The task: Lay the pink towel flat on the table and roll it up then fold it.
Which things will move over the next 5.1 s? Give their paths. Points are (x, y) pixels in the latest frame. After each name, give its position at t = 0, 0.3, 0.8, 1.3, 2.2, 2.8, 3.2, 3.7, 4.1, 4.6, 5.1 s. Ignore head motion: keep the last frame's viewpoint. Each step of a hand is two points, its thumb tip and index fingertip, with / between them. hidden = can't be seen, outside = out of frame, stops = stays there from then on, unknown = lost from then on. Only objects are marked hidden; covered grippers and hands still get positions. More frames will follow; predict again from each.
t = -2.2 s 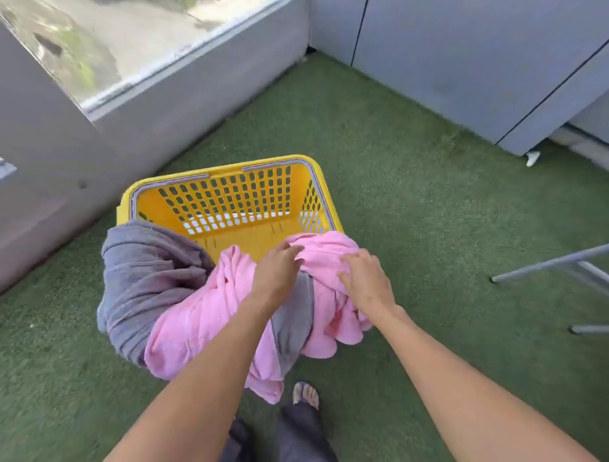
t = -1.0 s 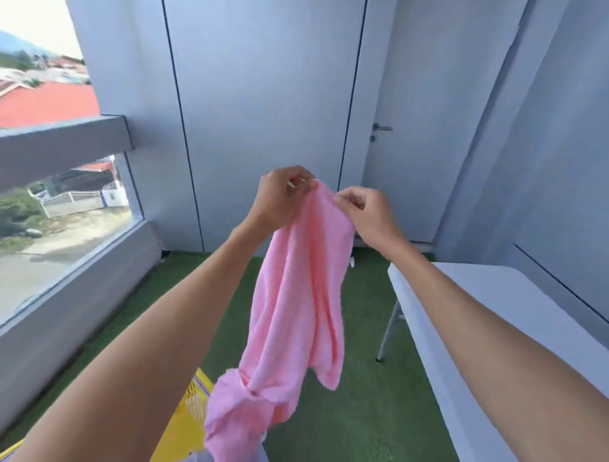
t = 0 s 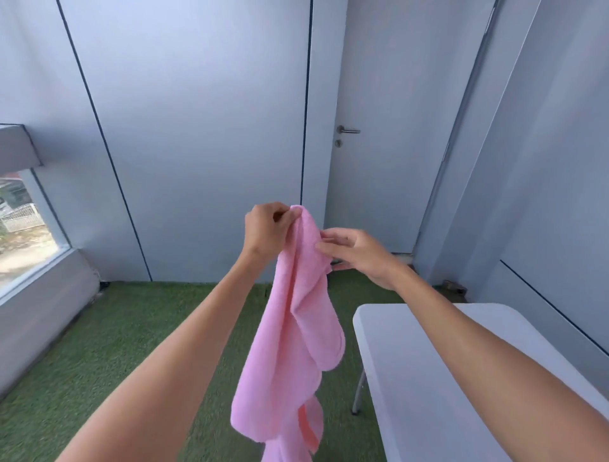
pink towel: (288, 333) (299, 277) (320, 223) (310, 222) (326, 236) (317, 236) (314, 234) (329, 233) (320, 229) (326, 242) (319, 245)
left hand: (295, 206)/(285, 228) (294, 186)/(292, 194) (316, 192)/(318, 193) (320, 160)/(319, 167) (334, 195)/(329, 194) (320, 182)/(317, 181) (314, 175)/(317, 172) (317, 180)/(315, 181) (306, 178)/(307, 181) (335, 203)/(329, 207) (338, 212)/(342, 196)
right hand: (316, 245)/(313, 239) (326, 182)/(329, 191) (351, 156)/(353, 162) (319, 192)/(323, 176) (335, 185)/(335, 187) (324, 196)/(330, 198) (329, 188)/(326, 193) (336, 189)/(339, 195) (360, 207)/(365, 219) (353, 216)/(359, 220) (346, 214)/(340, 199)

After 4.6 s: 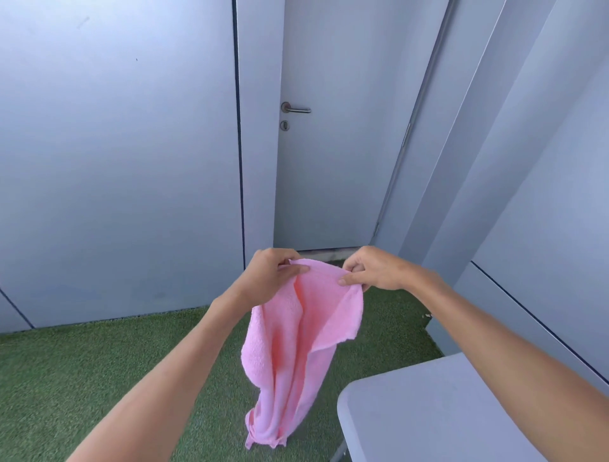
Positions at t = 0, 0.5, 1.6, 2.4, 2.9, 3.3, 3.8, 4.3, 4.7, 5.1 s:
pink towel: (297, 343) (287, 360) (351, 374) (382, 370) (445, 377) (484, 428) outside outside hidden hidden
left hand: (306, 266)/(297, 276) (316, 291)/(320, 257) (328, 353)/(330, 363) (354, 387)/(355, 388) (368, 431)/(369, 434) outside outside unknown
right hand: (338, 283)/(348, 288) (330, 289)/(315, 258) (444, 331)/(444, 333) (517, 345)/(516, 351) (560, 374)/(557, 378) outside outside outside unknown

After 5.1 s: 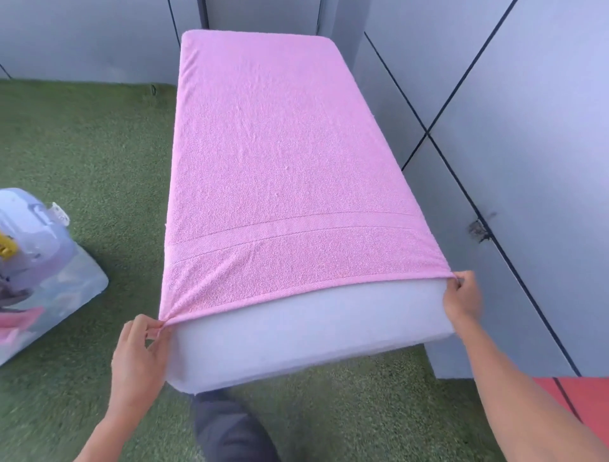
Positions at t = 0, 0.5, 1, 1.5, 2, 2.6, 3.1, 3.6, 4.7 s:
pink towel: (284, 171) (306, 173) (311, 159) (302, 164) (300, 160) stops
left hand: (168, 330)/(165, 333) (191, 367)/(201, 343) (233, 354)/(242, 329) (178, 383)/(199, 347) (183, 343)/(185, 334) (175, 364)/(189, 341) (176, 320)/(183, 317) (175, 351)/(188, 323) (169, 329)/(185, 313)
right hand: (455, 282)/(452, 282) (450, 307)/(435, 289) (436, 299)/(425, 295) (450, 305)/(437, 304) (445, 293)/(445, 291) (458, 307)/(445, 298) (447, 293)/(449, 289) (448, 295)/(439, 286) (458, 293)/(444, 285)

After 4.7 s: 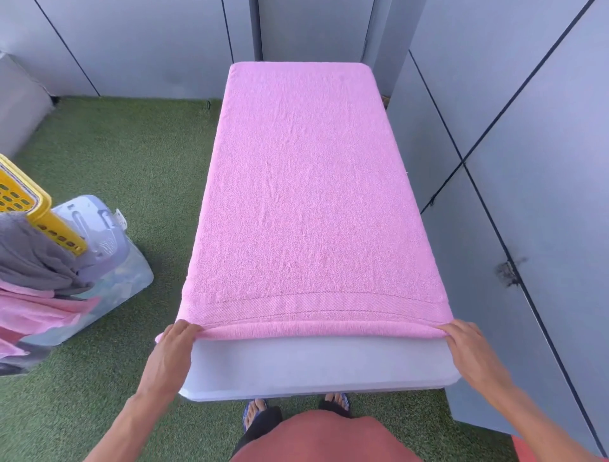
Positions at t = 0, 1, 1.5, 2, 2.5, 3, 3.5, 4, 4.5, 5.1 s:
left hand: (181, 345)/(196, 332) (187, 340)/(197, 333) (183, 349)/(196, 335) (179, 348)/(194, 336) (187, 332)/(197, 329) (190, 330)/(205, 323) (193, 347)/(204, 323) (193, 333)/(202, 324) (205, 339)/(207, 319) (203, 312)/(203, 301)
right hand: (458, 347)/(444, 336) (450, 342)/(437, 332) (444, 347)/(437, 338) (445, 341)/(438, 334) (437, 333)/(432, 327) (442, 344)/(433, 333) (430, 349)/(435, 326) (441, 340)/(437, 336) (425, 346)/(433, 327) (434, 324)/(433, 307)

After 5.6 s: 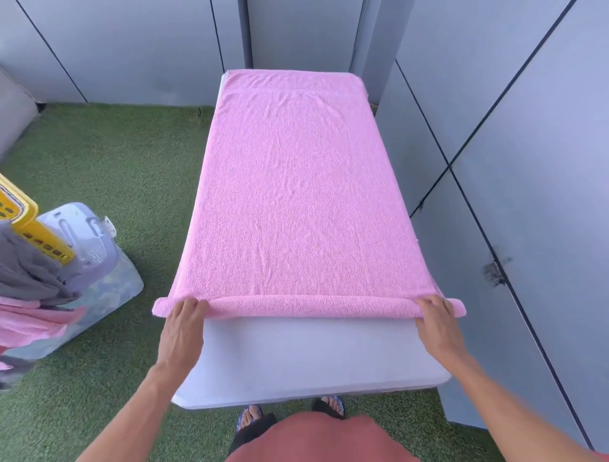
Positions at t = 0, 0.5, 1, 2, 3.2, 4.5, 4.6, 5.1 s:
pink towel: (300, 198) (300, 205) (300, 201) (300, 208) (299, 216) (301, 216) (302, 216) (302, 226)
left hand: (185, 332)/(200, 314) (190, 314)/(195, 309) (187, 316)/(204, 304) (181, 318)/(198, 312) (187, 313)/(196, 303) (201, 338)/(203, 303) (207, 328)/(206, 300) (196, 310)/(204, 302)
right hand: (424, 325)/(413, 304) (429, 320)/(423, 307) (421, 326)/(413, 307) (422, 324)/(419, 316) (418, 311)/(417, 297) (411, 330)/(414, 302) (414, 318)/(409, 295) (416, 311)/(415, 297)

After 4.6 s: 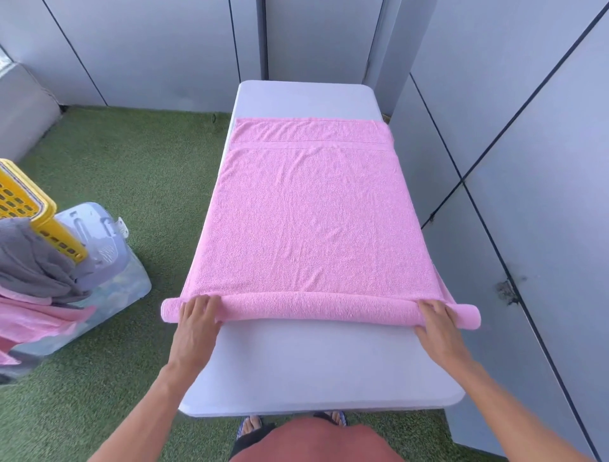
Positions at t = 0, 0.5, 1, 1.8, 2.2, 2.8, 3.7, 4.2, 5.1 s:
pink towel: (314, 226) (313, 236) (315, 232) (314, 239) (314, 246) (316, 237) (315, 240) (314, 253) (315, 265)
left hand: (215, 335)/(215, 306) (205, 316)/(213, 309) (213, 329)/(217, 308) (232, 340)/(220, 310) (218, 329)/(216, 313) (225, 332)/(222, 300) (216, 329)/(222, 296) (210, 311)/(223, 299) (210, 317)/(226, 300)
right hand: (424, 335)/(420, 311) (427, 328)/(426, 313) (425, 332)/(420, 308) (420, 347)/(423, 316) (425, 337)/(421, 321) (415, 326)/(417, 302) (415, 334)/(419, 307) (430, 323)/(422, 303) (422, 333)/(417, 313)

